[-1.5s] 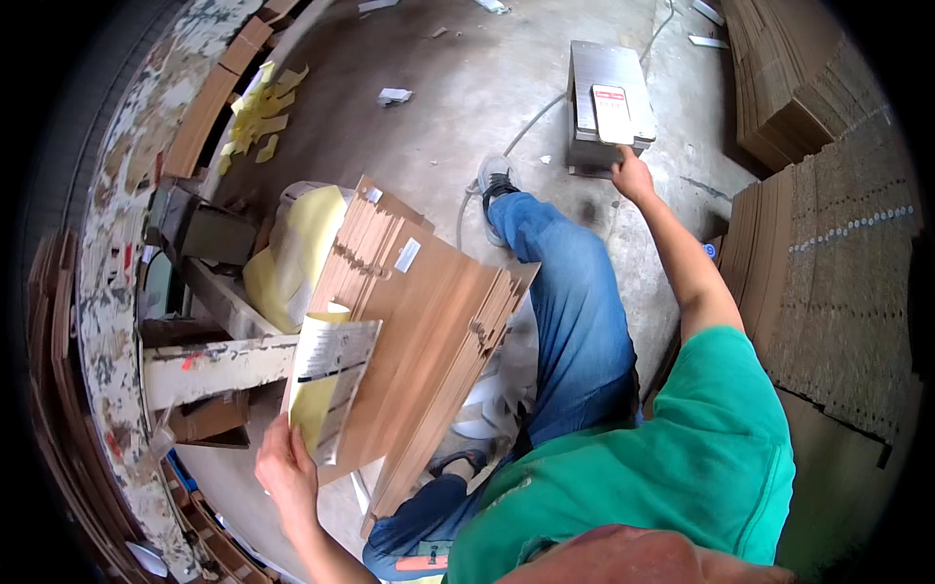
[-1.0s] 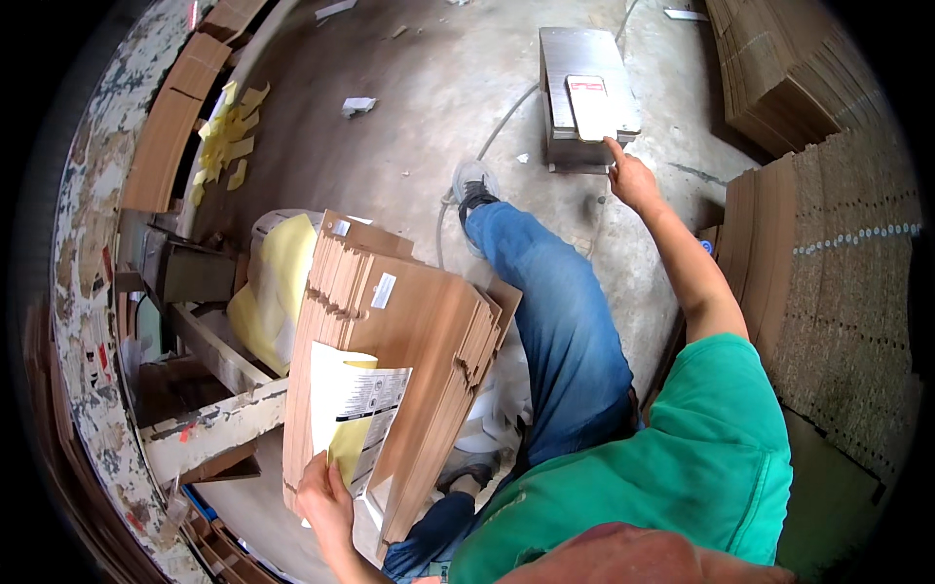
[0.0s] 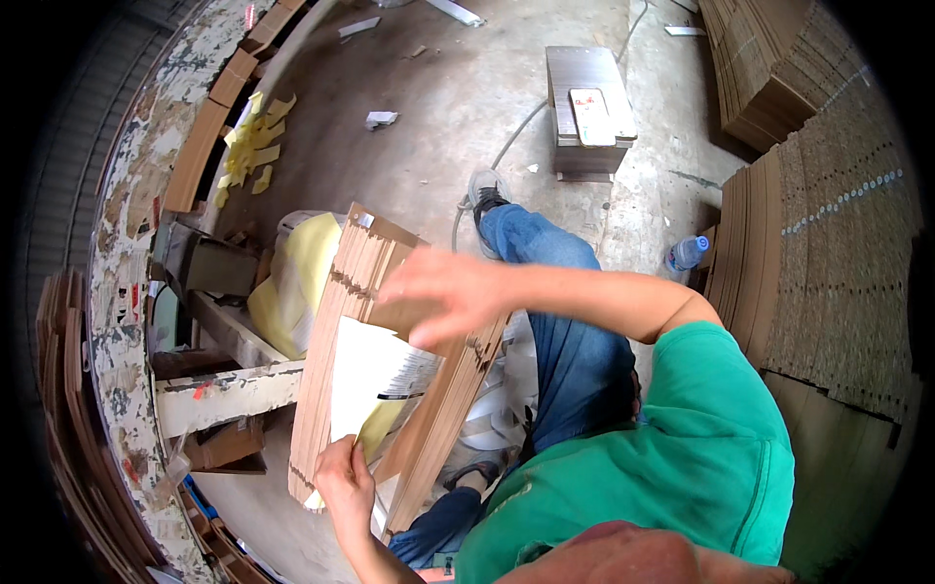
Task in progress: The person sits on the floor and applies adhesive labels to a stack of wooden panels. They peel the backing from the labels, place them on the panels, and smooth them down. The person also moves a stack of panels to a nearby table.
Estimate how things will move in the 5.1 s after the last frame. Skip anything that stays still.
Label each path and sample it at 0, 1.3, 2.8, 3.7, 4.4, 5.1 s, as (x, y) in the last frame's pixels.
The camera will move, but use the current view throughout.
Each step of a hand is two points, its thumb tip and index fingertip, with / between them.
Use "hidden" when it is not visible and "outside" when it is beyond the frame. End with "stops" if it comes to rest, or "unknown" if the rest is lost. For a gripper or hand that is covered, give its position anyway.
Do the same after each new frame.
yellow label backing sheet: (377, 380) (395, 462) (394, 410) (294, 443) (323, 451) (336, 380)
white warning label: hidden (421, 421) (434, 282) (434, 282) hidden hidden
brown cardboard panel: (416, 336) (416, 336) (416, 336) (409, 363) hidden hidden
left hand: (355, 449)/(353, 441) (372, 420)/(377, 424) (429, 364)/(426, 347) (265, 522)/(258, 509) (288, 453)/(281, 440) (310, 452)/(293, 445)
right hand: (423, 343)/(389, 300) (400, 411)/(379, 411) (437, 233)/(438, 226) (411, 240)/(414, 235) (339, 391)/(303, 350) (381, 302)/(382, 298)

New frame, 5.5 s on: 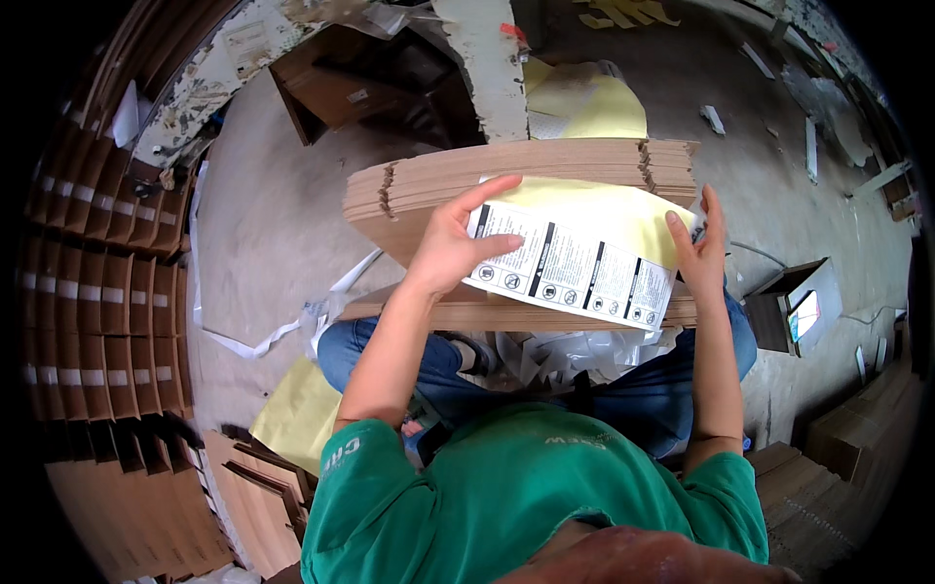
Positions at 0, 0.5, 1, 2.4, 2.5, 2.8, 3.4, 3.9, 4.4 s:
yellow label backing sheet: (580, 248) (502, 256) (523, 249) (488, 217) (495, 219) (511, 230) (488, 210) (480, 269) (465, 227)
white warning label: (507, 250) (507, 250) (507, 250) (649, 241) (647, 241) (649, 229) (661, 230) stops
brown cardboard panel: (409, 234) (409, 234) (409, 234) (409, 234) (409, 234) (409, 234) (409, 234) (592, 239) (581, 241)
left hand: (522, 244)/(510, 179) (480, 243)/(476, 215) (499, 239)/(496, 212) (580, 254)/(609, 241) (589, 255)/(621, 242) (607, 238)/(640, 226) (567, 222)/(591, 206) (416, 204)/(435, 169) (358, 161)/(368, 136)
right hand: (672, 217)/(695, 192) (534, 264)/(533, 220) (544, 257)/(542, 218) (661, 241)/(665, 236) (660, 240)/(664, 236) (658, 229)/(662, 227) (683, 199)/(683, 197) (674, 199)/(681, 202) (682, 234)/(687, 207)

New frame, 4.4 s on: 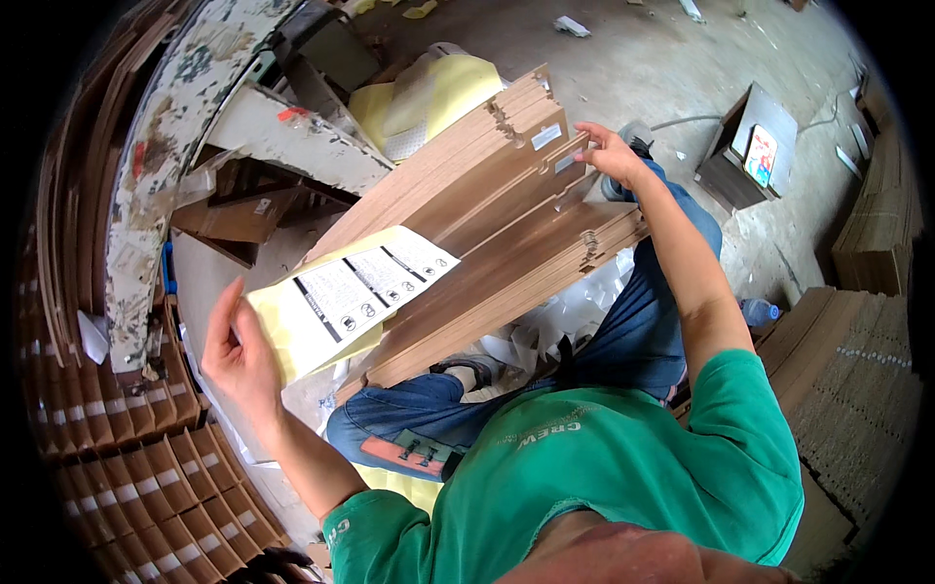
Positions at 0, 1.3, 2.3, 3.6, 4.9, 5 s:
yellow label backing sheet: (348, 299) (324, 339) (372, 357) (416, 205) (303, 234) (296, 225)
white warning label: (336, 299) hidden (344, 336) (558, 173) (562, 180) (562, 180)
brown cardboard panel: (453, 204) (453, 204) (453, 204) (453, 204) (478, 237) (468, 256)
left hand: (239, 306)/(235, 284) (292, 342)/(267, 316) (293, 304)/(288, 307) (529, 218)/(534, 208) (176, 291)/(171, 275) (180, 285)/(175, 267)
right hand: (585, 156)/(576, 129) (352, 291)/(345, 286) (328, 312)/(321, 300) (571, 169)/(574, 162) (568, 140)/(564, 140) (578, 155)/(579, 151)

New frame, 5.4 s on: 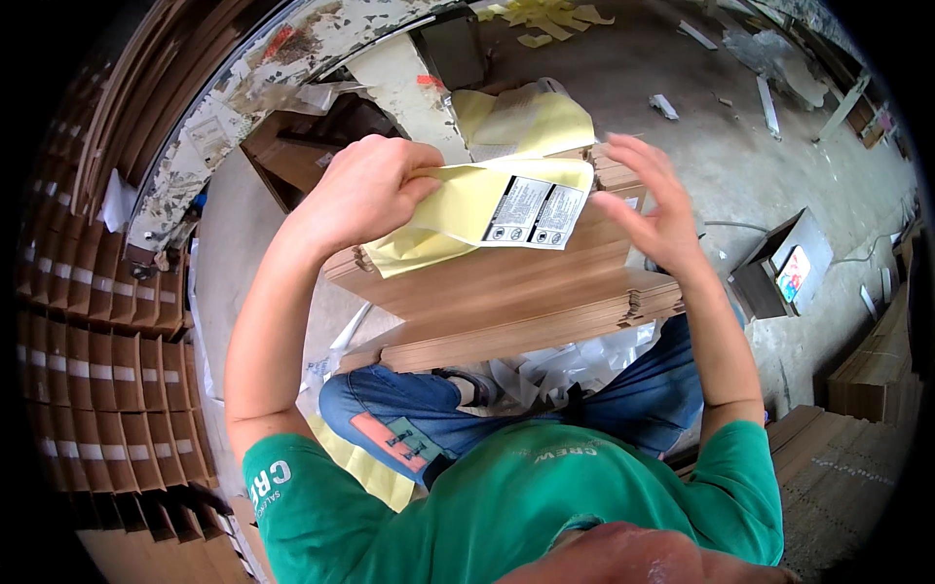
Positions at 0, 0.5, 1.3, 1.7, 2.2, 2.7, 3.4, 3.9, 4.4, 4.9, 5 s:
yellow label backing sheet: (475, 212) (465, 239) (540, 284) (527, 289) (500, 305) (484, 311) (458, 292) (482, 235) (476, 259) (408, 223) (409, 218)
white warning label: (516, 210) (516, 210) (516, 210) (516, 210) (540, 269) (536, 279) (631, 238) (628, 227) (628, 230) (628, 230) hidden
brown cardboard panel: (482, 266) (482, 266) (482, 266) (482, 266) (482, 266) (482, 266) (482, 266) (482, 266) (482, 266) (537, 264) (536, 279)
left hand: (432, 181)/(428, 169) (415, 198)/(407, 197) (552, 209)/(546, 206) (512, 223)/(503, 207) (511, 238)/(504, 242) (498, 239)/(494, 250) (485, 237)/(483, 228) (585, 256)/(597, 244) (554, 264)/(566, 250) (357, 165)/(373, 151) (390, 168)/(402, 161)
right hand: (598, 206)/(607, 165) (553, 188)/(577, 136) (590, 174)/(599, 144) (605, 188)/(603, 204) (540, 236)/(527, 218) (543, 259)/(525, 241) (639, 223)/(642, 217) (630, 224)/(633, 220) (651, 205)/(657, 203) (656, 210)/(654, 213) (652, 209)/(651, 204)

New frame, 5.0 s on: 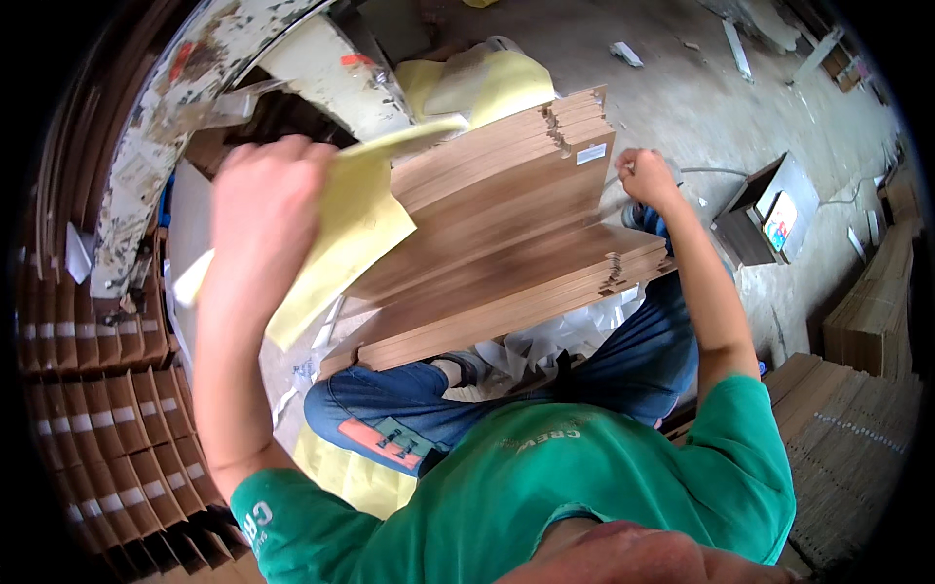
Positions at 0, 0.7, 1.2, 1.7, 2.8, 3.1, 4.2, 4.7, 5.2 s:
yellow label backing sheet: (339, 226) (432, 218) (438, 249) (382, 232) (413, 266) (325, 306) (288, 401) stops
stack of brown cardboard panels: (497, 299) (497, 299) (497, 299) (497, 299) (497, 299) (497, 299) (398, 338) (411, 304) (401, 283)
white warning label: hidden (526, 227) (529, 232) (609, 160) (577, 178) stops
left hand: (307, 176)/(321, 164) (488, 180)/(482, 172) (498, 178)/(485, 182) (471, 230)/(460, 218) (495, 242)/(496, 236) (261, 343)/(263, 343) (306, 352)/(301, 343) (286, 331)/(313, 316) (269, 334)/(301, 313)
right hand: (618, 165)/(617, 160) (519, 181)/(509, 168) (533, 208)/(523, 186) (618, 153)/(622, 147) (618, 163)/(631, 167) (623, 185)/(629, 190) (646, 225)/(649, 219) (630, 180)/(634, 182) (664, 165)/(628, 162)

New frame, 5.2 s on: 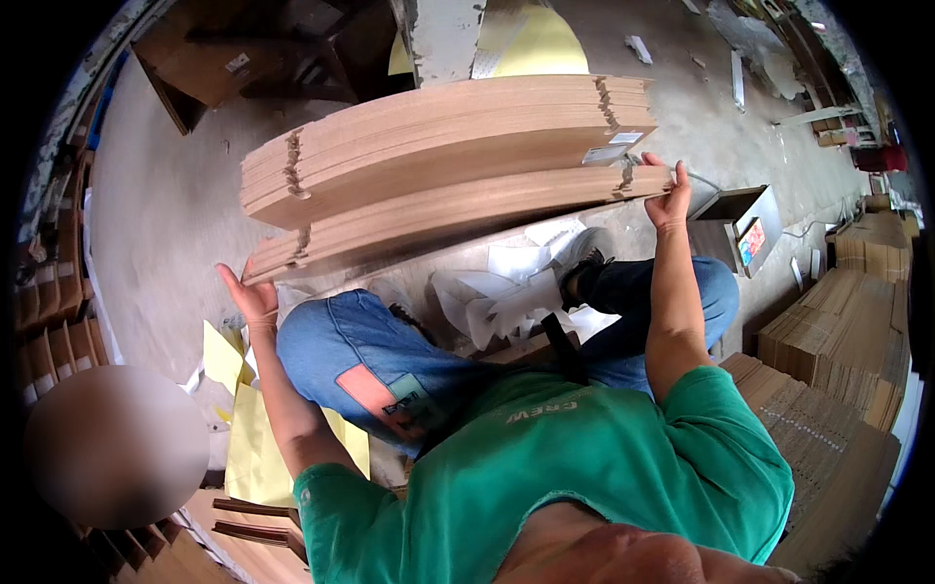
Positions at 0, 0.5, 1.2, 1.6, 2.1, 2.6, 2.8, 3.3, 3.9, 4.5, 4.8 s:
stack of brown cardboard panels: (460, 212) (463, 235) (484, 251) (476, 240) (468, 245) (472, 260) (467, 255) (467, 268) (449, 226) (465, 297) (519, 339)
left hand: (218, 268)/(260, 243) (246, 281)/(274, 256) unknown
right hand: (681, 166)/(648, 154) (691, 181)/(660, 172) (676, 190)/(642, 186) (661, 181)/(631, 181) (651, 188)/(622, 187) (638, 178)/(606, 185) (629, 179)/(601, 182) (645, 194)/(618, 189) (711, 165)/(688, 159) (771, 112)/(749, 120) (727, 64)/(700, 78)

